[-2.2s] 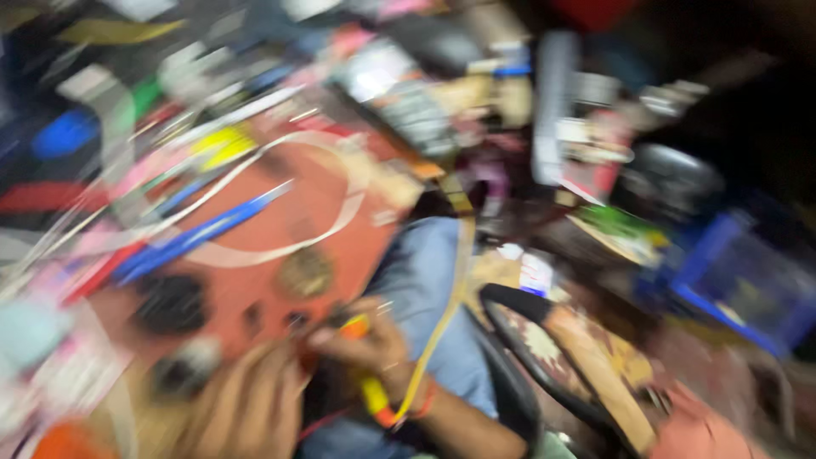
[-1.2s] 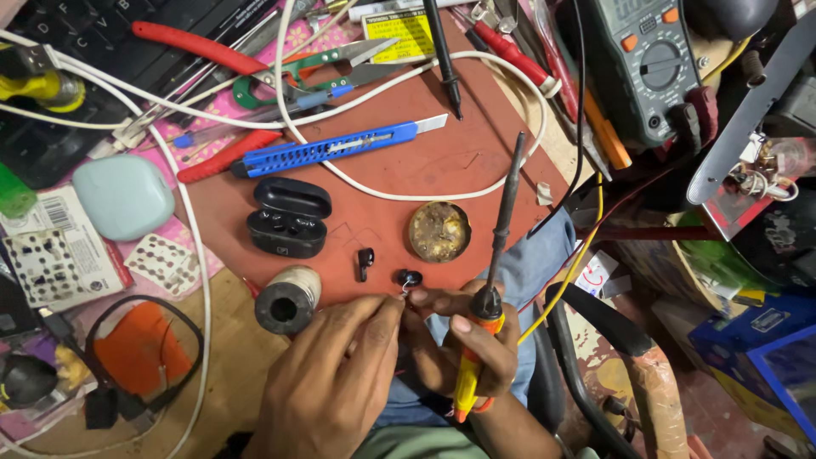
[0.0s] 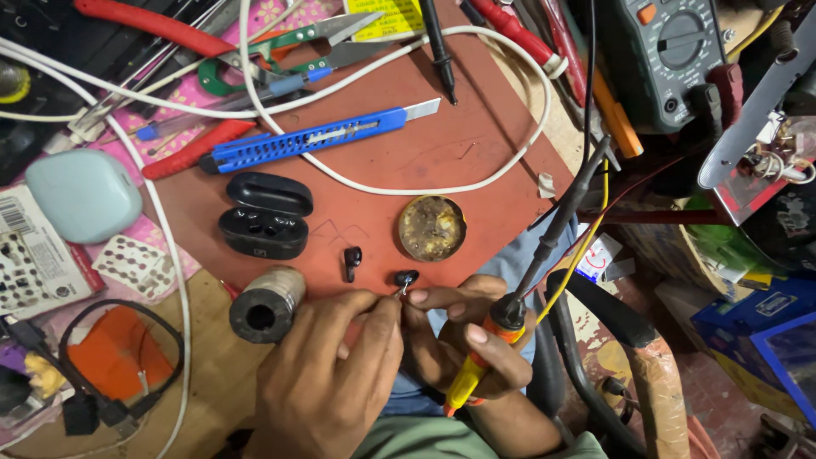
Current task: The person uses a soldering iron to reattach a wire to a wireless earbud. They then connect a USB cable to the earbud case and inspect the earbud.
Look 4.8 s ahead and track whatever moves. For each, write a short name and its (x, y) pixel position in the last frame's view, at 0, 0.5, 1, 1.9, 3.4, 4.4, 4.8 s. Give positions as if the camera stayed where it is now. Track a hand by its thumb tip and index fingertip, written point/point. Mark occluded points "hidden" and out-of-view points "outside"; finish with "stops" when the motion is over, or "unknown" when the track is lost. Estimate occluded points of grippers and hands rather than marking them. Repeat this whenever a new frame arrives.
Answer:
yellow and orange soldering iron: (506, 315) (506, 302) (514, 294) (507, 295) (518, 316) (536, 345) (652, 371)
left hand: (392, 319)/(389, 297) (391, 312)/(386, 286) (391, 302)/(381, 284) (389, 296)/(382, 278) (394, 293)/(385, 274) stops
right hand: (406, 308)/(479, 330) (415, 297)/(471, 318) (403, 298)/(480, 310) (413, 295)/(475, 313) (421, 329)/(487, 322) (483, 371)/(495, 339) (677, 401)/(638, 337)

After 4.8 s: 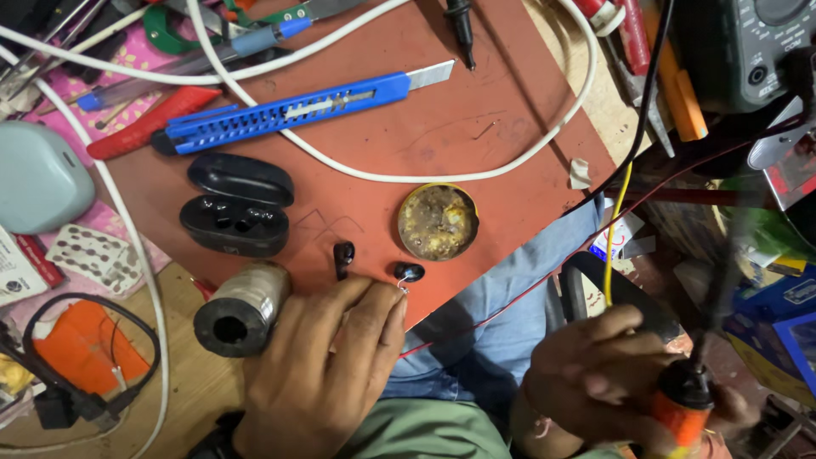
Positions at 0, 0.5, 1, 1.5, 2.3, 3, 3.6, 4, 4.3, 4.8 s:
yellow and orange soldering iron: (685, 389) (621, 428) (579, 417) (576, 412) (575, 412) (579, 416) (574, 407) (573, 407) (584, 414) (617, 415)
right hand: (712, 424)/(672, 349) (636, 360)/(639, 358) (611, 361)/(613, 367) (574, 357)/(575, 376) (598, 370)/(599, 397) (630, 379)/(604, 389) (587, 372)/(599, 403) (601, 373)/(602, 399) (602, 364)/(599, 390) (647, 365)/(657, 372)

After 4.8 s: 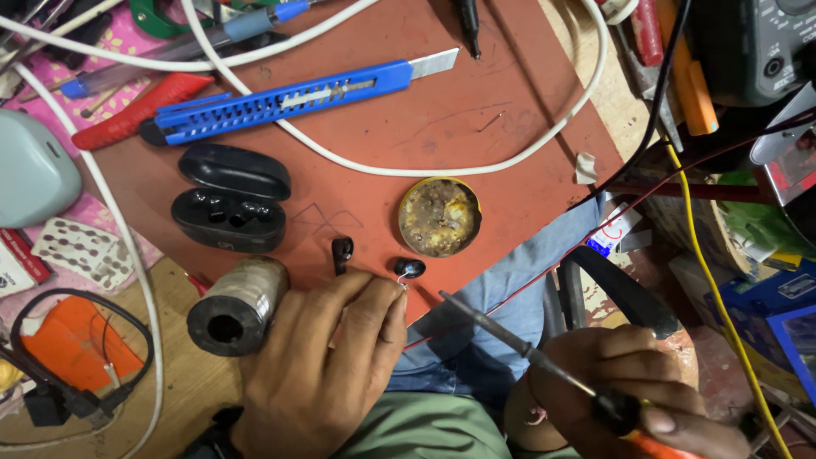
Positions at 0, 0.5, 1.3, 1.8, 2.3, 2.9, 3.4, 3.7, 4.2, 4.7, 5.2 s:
yellow and orange soldering iron: (617, 412) (678, 396) (556, 294) (566, 293) (572, 290) (570, 282) (628, 347) (616, 392) (586, 346) (647, 385) (533, 316)
opened black earbud with wired battery: (408, 268) (409, 275) (432, 310) (439, 312) (433, 310) (419, 291) (409, 300) (407, 297) (409, 299) (419, 298) (418, 293)
left hand: (393, 287)/(384, 277) (391, 299)/(386, 288) (413, 331)/(401, 315) (410, 327)/(402, 312) (409, 321)/(396, 311) (402, 319)/(394, 302) (394, 326)/(381, 307) (393, 321)/(380, 303) (394, 325)/(381, 310) (395, 327)/(389, 302) (396, 328)/(387, 308)
right hand: (647, 363)/(658, 370) outside/(736, 401) (436, 332)/(519, 327) (440, 325)/(530, 328) (439, 323)/(522, 322) (432, 316)/(522, 320) (549, 397)/(606, 350) (621, 439)/(670, 391) (619, 403)/(640, 351) (670, 431)/(578, 367) (444, 329)/(517, 347)

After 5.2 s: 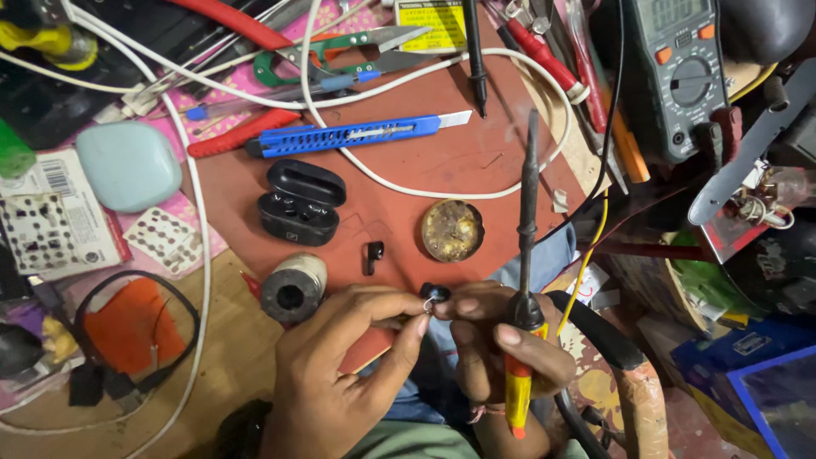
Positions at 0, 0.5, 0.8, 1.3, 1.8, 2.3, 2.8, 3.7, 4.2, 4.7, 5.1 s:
yellow and orange soldering iron: (524, 314) (575, 351) (640, 390) (577, 433) (561, 433) (557, 428) (558, 428) (557, 430) (569, 434) (562, 421) (555, 416)
right hand: (451, 331)/(514, 334) (565, 408)/(593, 347) (646, 410)/(665, 389) (598, 382)/(605, 388) (596, 382)/(601, 388) (597, 381)/(595, 389) (593, 376)/(591, 388) (593, 387)/(591, 392) (593, 374)/(600, 376) (563, 428)/(572, 407) (569, 428)/(584, 408)

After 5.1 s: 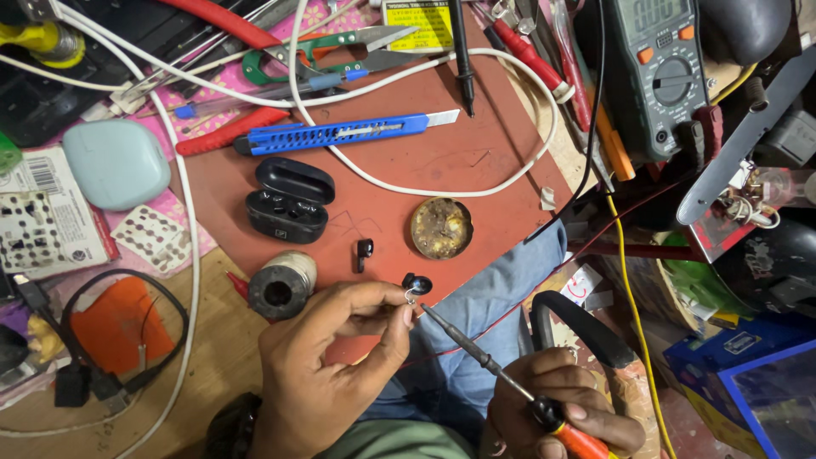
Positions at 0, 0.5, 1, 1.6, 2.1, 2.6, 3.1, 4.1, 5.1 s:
yellow and orange soldering iron: (546, 414) (545, 414) (542, 413) (543, 414) (543, 416) (541, 417) (542, 417) (625, 393) (584, 414)
right hand: (559, 426)/(574, 406) (569, 366)/(575, 367) (562, 360)/(564, 370) (579, 364)/(577, 372) (581, 364)/(581, 376) (578, 360)/(575, 379) (583, 371)/(582, 385) (633, 404)/(618, 378) (613, 360)/(594, 377)

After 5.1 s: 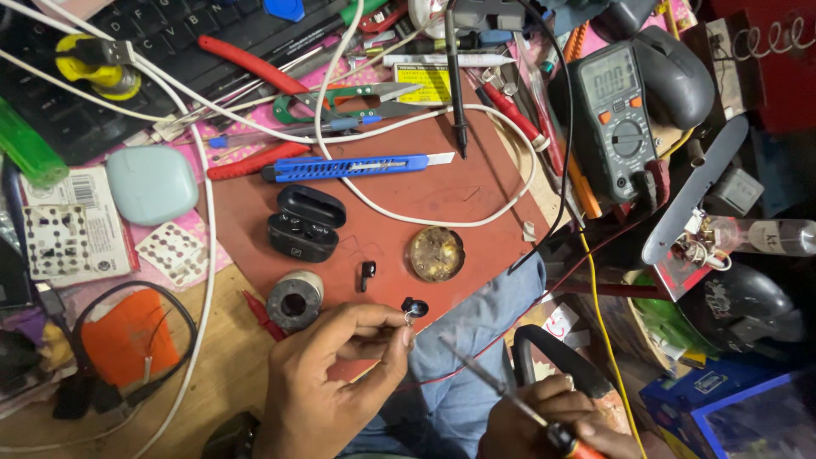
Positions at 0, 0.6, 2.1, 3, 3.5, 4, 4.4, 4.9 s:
yellow and orange soldering iron: (561, 437) (534, 438) (614, 409) outside outside outside outside hidden
opened black earbud with wired battery: (414, 309) (411, 308) (418, 308) (400, 331) (427, 343) (441, 316) (430, 329) (440, 339)
left hand: (401, 333)/(396, 316) (403, 332)/(394, 316) (408, 333)/(400, 318) (405, 326)/(405, 316) (421, 352)/(422, 342) (417, 345)/(417, 323) (409, 352)/(405, 320) (412, 363)/(410, 330)
right hand: (587, 387)/(570, 405) (563, 388)/(569, 394) (588, 406)/(593, 390) outside outside (464, 323)/(470, 287) (441, 331)/(445, 316) (454, 338)/(455, 324)

